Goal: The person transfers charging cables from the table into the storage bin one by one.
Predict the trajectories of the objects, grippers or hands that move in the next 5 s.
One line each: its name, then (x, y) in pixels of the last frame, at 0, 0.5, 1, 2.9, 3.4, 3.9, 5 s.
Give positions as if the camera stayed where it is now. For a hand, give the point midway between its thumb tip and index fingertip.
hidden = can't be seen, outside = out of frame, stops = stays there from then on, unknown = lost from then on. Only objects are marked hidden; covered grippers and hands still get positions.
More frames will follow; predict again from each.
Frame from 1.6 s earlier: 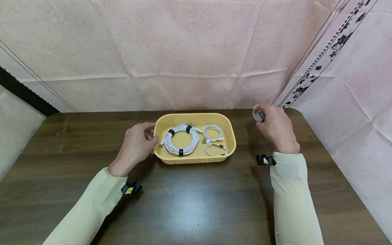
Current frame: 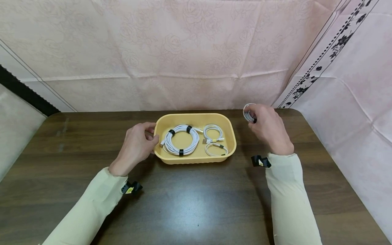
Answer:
coiled gray-white charging cable with black ties: (252, 113) (250, 112) (248, 113) (236, 113) (233, 113) (229, 114) (222, 115)
right hand: (248, 119) (245, 119) (244, 120) (230, 119) (228, 119) (224, 121) (218, 122)

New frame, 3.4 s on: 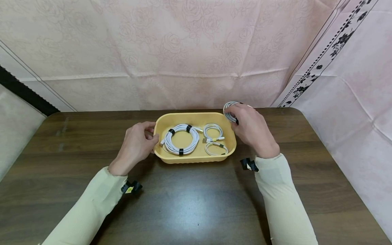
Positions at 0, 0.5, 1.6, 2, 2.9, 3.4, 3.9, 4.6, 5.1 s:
coiled gray-white charging cable with black ties: (233, 112) (229, 113) (222, 114) (218, 115) (211, 115) (208, 116) (204, 117) (200, 118) (197, 119)
right hand: (228, 118) (224, 120) (217, 122) (215, 122) (209, 122) (205, 123) (202, 125) (199, 125) (197, 125)

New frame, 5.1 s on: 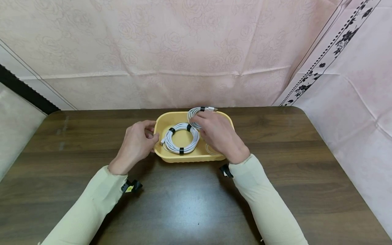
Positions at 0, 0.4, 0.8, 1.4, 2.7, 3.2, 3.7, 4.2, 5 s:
coiled gray-white charging cable with black ties: (197, 118) (196, 119) (193, 120) (188, 122) (183, 130) (182, 131) (181, 133) (181, 135) hidden
right hand: (197, 125) (195, 126) (191, 127) (188, 128) (182, 136) (183, 139) (182, 141) (182, 144) unknown

